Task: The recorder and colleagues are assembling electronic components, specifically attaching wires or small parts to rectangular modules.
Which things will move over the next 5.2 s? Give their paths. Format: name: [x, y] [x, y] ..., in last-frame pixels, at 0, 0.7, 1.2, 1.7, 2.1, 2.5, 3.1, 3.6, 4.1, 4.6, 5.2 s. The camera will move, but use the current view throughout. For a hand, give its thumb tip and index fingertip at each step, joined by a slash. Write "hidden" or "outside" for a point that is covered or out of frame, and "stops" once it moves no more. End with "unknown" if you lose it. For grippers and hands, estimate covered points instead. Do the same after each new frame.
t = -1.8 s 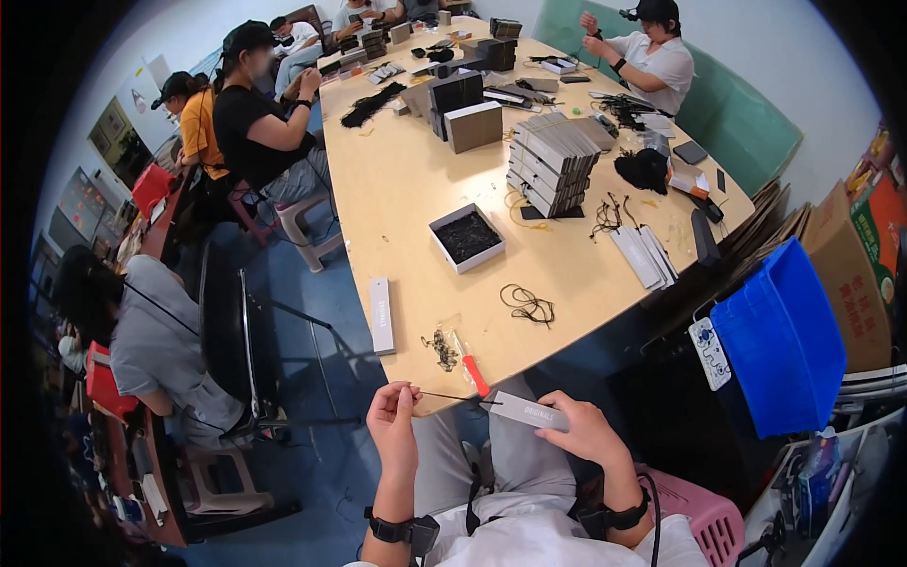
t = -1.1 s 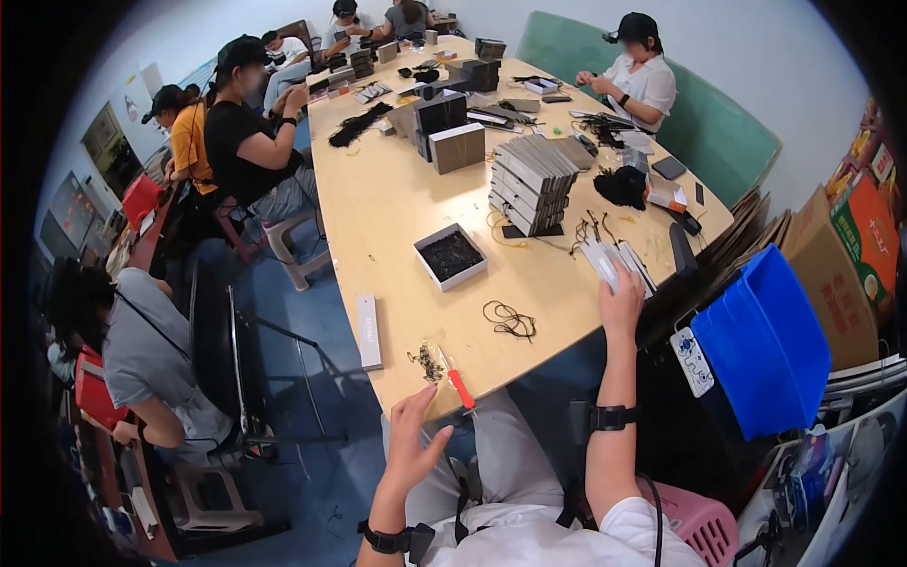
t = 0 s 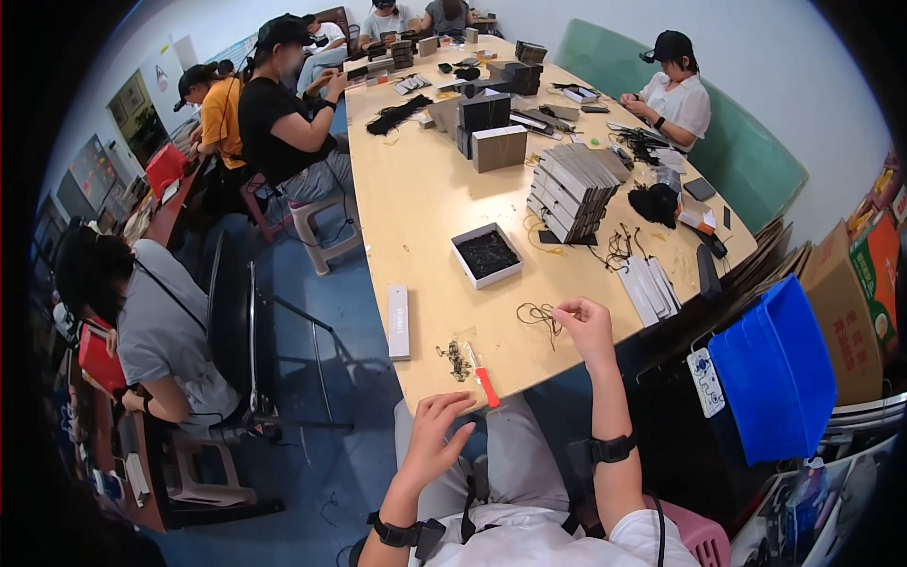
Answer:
black tag cord: [547, 319] [552, 319] [580, 282] [577, 312] [548, 280] [525, 342] [522, 359] [535, 367] stops
black tag cord: [534, 315] [540, 321] [556, 309] [543, 323] stops
left hand: [471, 428]/[473, 403] [471, 427]/[475, 406] [470, 427]/[474, 407] [471, 426]/[474, 408] [469, 426]/[472, 407] [467, 426]/[469, 407] [454, 399]/[455, 389] [451, 382]/[448, 375] [447, 379]/[441, 376] [444, 376]/[443, 374] [457, 386]/[451, 380]
right hand: [553, 310]/[556, 310] [565, 304]/[564, 303] [609, 261]/[610, 260] [624, 278]/[616, 279] [614, 305]/[609, 304] [533, 352]/[532, 346] [536, 399]/[530, 392] [535, 406]/[530, 406] [529, 416]/[525, 412] [537, 412]/[535, 410] [521, 421]/[517, 416]

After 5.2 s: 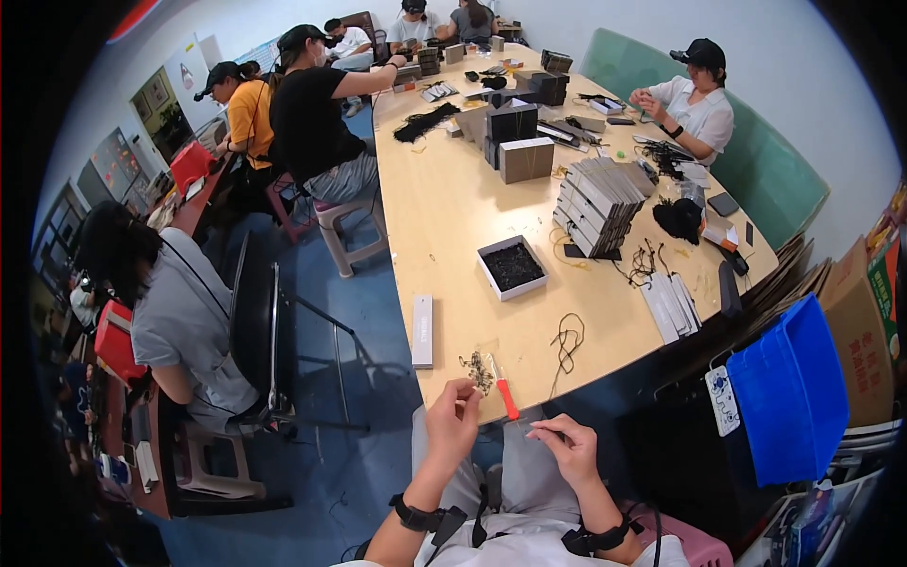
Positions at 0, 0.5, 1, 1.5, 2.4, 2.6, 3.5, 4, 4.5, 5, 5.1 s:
black tag cord: [556, 383] [549, 390] [549, 390] [548, 392] [520, 423] [494, 417] [519, 447] [519, 450] [525, 453] [528, 467] [529, 468]
tiny black safety pin: [476, 388] [517, 431] [515, 431] [519, 432] hidden hidden hidden hidden hidden hidden hidden
left hand: [477, 396]/[471, 389] [515, 437]/[506, 430] [511, 435]/[502, 430] [514, 436]/[507, 431] [474, 414]/[469, 417] [451, 413]/[447, 416] [515, 442]/[519, 441] [515, 439]/[520, 442] [521, 462]/[523, 461] stops
right hand: [538, 433]/[535, 428] [533, 436]/[532, 419] [533, 438]/[535, 416] [531, 437]/[530, 421] [589, 440]/[583, 439] [594, 408]/[581, 407] [530, 444]/[530, 443] [523, 456]/[527, 453] [538, 452]/[534, 433] [535, 471]/[540, 464] [531, 469]/[536, 463]

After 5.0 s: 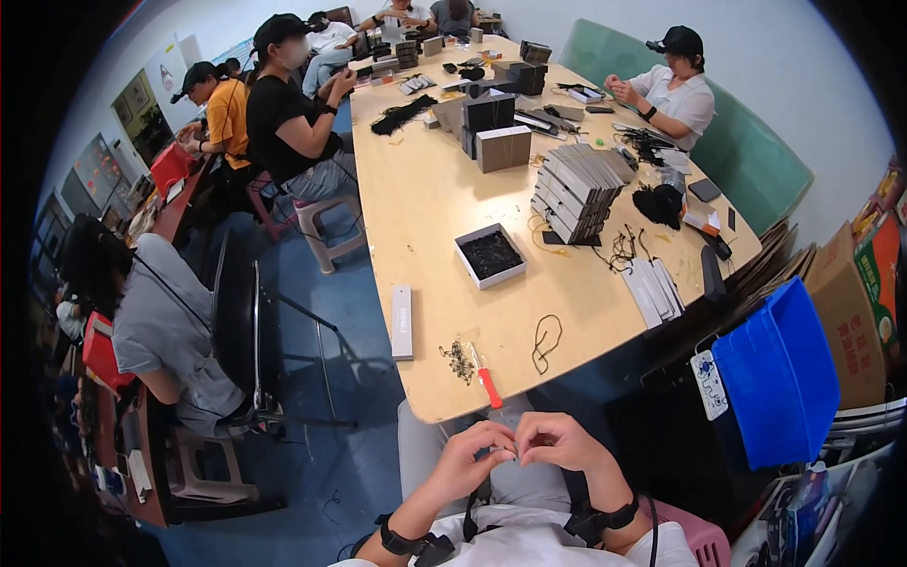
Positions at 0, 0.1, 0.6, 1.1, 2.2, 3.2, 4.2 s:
left hand: [513, 454]/[513, 447] [515, 456]/[516, 449] [520, 463]/[522, 457] [521, 473]/[520, 466] [518, 472]/[515, 465] [517, 460]/[514, 456] [511, 460]/[513, 454]

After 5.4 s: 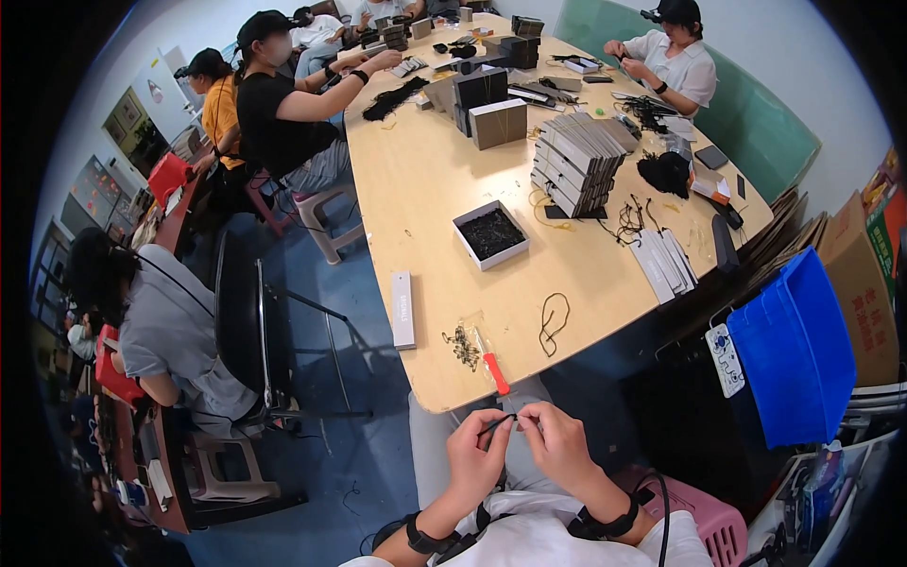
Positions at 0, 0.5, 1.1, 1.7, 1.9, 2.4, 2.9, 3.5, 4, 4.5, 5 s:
black tag cord: [502, 421] [508, 424] [510, 422] [507, 425] [512, 425] [521, 437] [525, 450] [537, 451] stops
left hand: [509, 423]/[506, 417] [506, 427]/[507, 420] [505, 423]/[509, 421] [509, 425]/[510, 424] [509, 424]/[510, 424] [507, 434]/[505, 425] [504, 453]/[505, 446] [530, 457]/[533, 450] [528, 452]/[530, 448] [527, 452]/[527, 453] [526, 455]/[528, 456]
right hand: [523, 420]/[526, 416] [527, 421]/[529, 417] [522, 424]/[522, 417] [528, 428]/[527, 422] [525, 430]/[523, 418] [531, 439]/[534, 432] [547, 454]/[542, 448] stops

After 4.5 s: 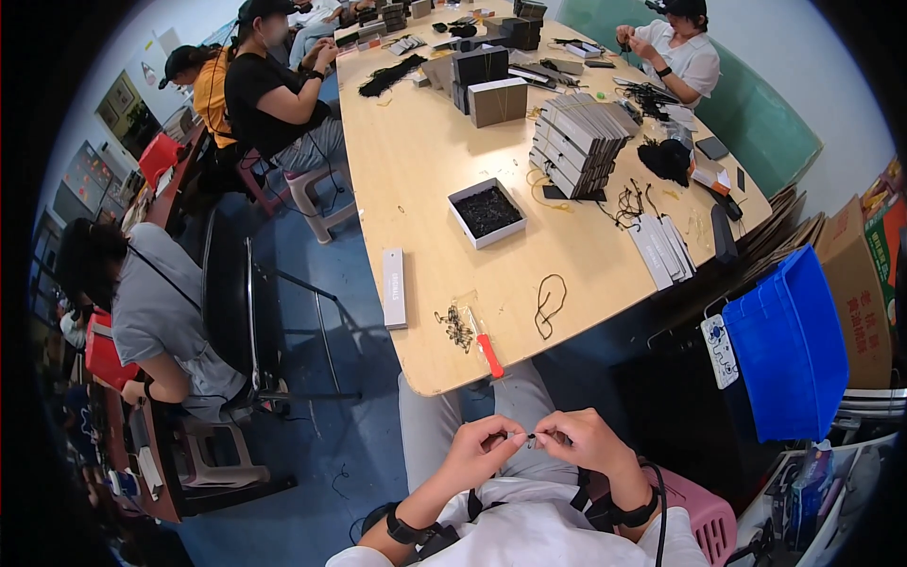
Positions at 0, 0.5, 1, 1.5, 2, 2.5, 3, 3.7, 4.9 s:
black tag cord: [530, 437] [528, 436] [526, 434] [531, 439] [523, 435] [524, 436] [524, 436] [506, 442] [495, 451]
left hand: [520, 438]/[520, 439] [519, 441]/[521, 442] [517, 436]/[521, 436] [522, 442]/[524, 444] [514, 439]/[517, 439] [514, 440]/[517, 441] [519, 444]/[521, 446] [476, 445]/[478, 435] [453, 438]/[450, 430]
right hand: [541, 438]/[541, 432] [541, 440]/[540, 432] [538, 436]/[534, 429] [542, 440]/[542, 436] [533, 442]/[529, 431] [536, 441]/[532, 435] [532, 440]/[530, 433] [537, 445]/[536, 441] [525, 461]/[525, 455]

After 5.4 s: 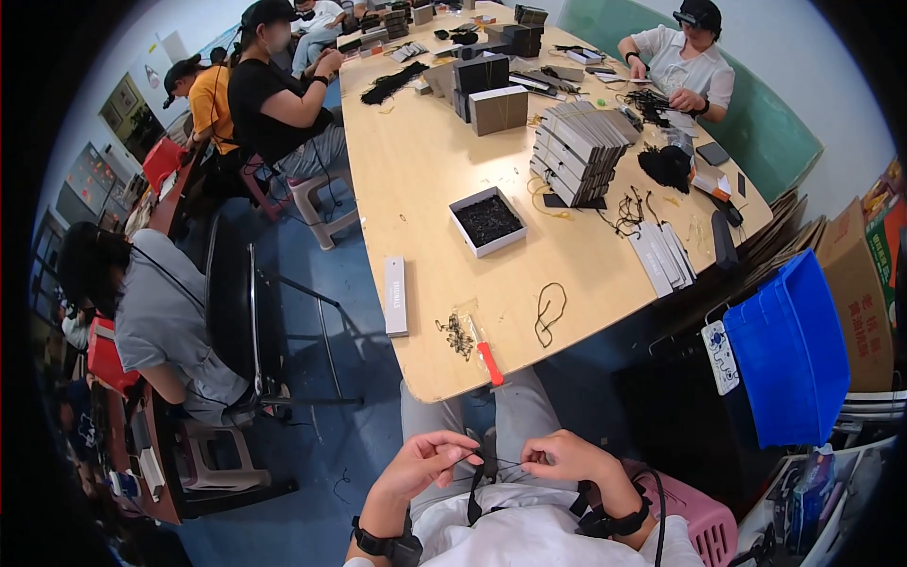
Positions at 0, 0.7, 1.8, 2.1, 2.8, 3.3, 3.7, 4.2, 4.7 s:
left hand: [457, 448]/[470, 442] [461, 458]/[473, 446] [456, 444]/[461, 433] [452, 440]/[450, 429] [449, 440]/[446, 436] [445, 445]/[450, 438] [443, 442]/[450, 436] [439, 442]/[445, 436] [447, 447]/[448, 434]
right hand: [524, 468]/[525, 463] [525, 468]/[525, 460] [527, 463]/[528, 457] [528, 464]/[527, 458] [526, 465]/[525, 459] [527, 465]/[526, 459] [526, 464]/[527, 459] [528, 466]/[528, 462] [544, 468]/[542, 463]

